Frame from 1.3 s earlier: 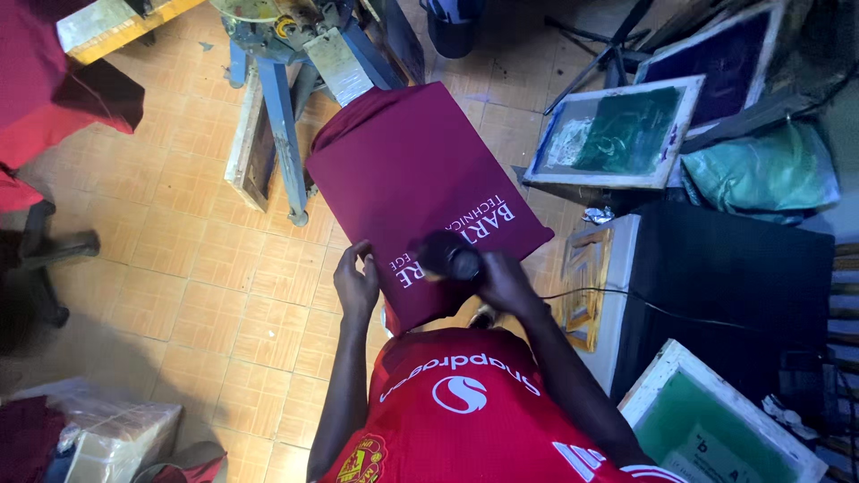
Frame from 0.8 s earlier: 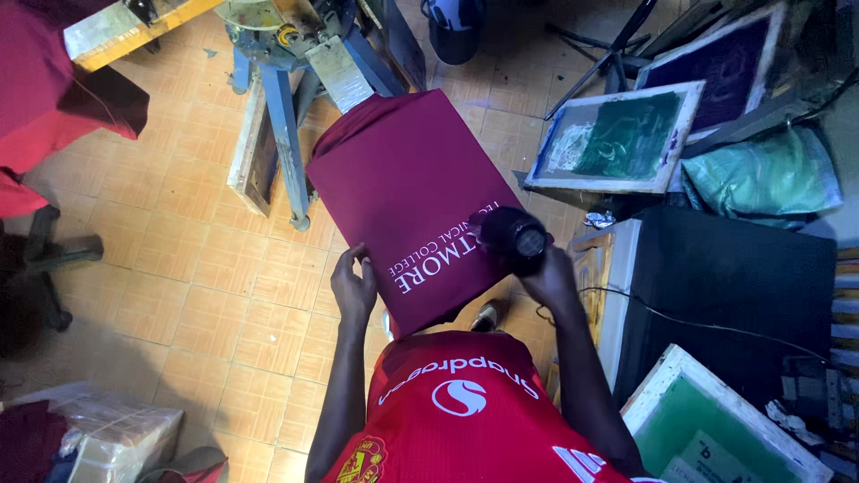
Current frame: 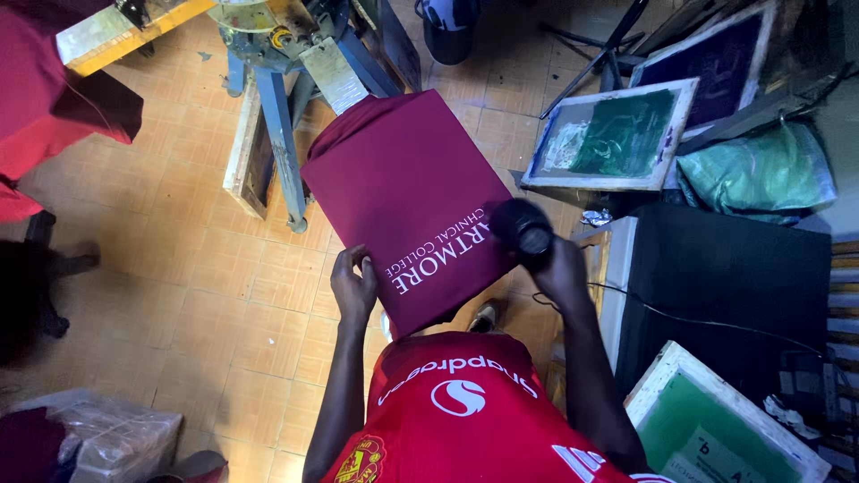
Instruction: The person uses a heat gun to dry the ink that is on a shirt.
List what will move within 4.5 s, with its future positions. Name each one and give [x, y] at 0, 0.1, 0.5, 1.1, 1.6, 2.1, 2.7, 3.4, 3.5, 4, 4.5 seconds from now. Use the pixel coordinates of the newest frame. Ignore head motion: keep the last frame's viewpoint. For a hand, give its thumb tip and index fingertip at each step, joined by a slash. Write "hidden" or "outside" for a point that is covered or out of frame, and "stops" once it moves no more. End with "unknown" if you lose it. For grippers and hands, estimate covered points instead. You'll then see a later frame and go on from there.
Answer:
black hair dryer: [521, 231] [534, 231] [464, 275] [513, 231] [465, 266] [514, 238] [539, 233] [485, 231] [458, 247] [512, 209] [458, 254]
maroon printed shirt on platen: [413, 208] [413, 208] [413, 208] [414, 207] [350, 236] [54, 119] stops
maroon printed shirt on platen: hidden hidden hidden hidden hidden [559, 29] [559, 29] [433, 193] [430, 196] [413, 201] [415, 199]
left hand: [365, 260]/[365, 247] [367, 260]/[366, 247] [368, 258]/[366, 245] [371, 263]/[365, 249] [366, 259]/[361, 246] [374, 254]/[372, 243] [437, 251]/[434, 236] [392, 255]/[386, 237] [381, 258]/[376, 237] [376, 254]/[373, 237] [373, 246]/[372, 229]
right hand: [521, 253]/[531, 250] [529, 249]/[546, 255] [472, 301]/[477, 286] [518, 251]/[527, 252] [469, 287]/[475, 282] [486, 267]/[490, 266] [509, 261]/[515, 247] [480, 253]/[493, 243] [466, 279]/[478, 266] [523, 234]/[533, 233] [457, 276]/[463, 257]

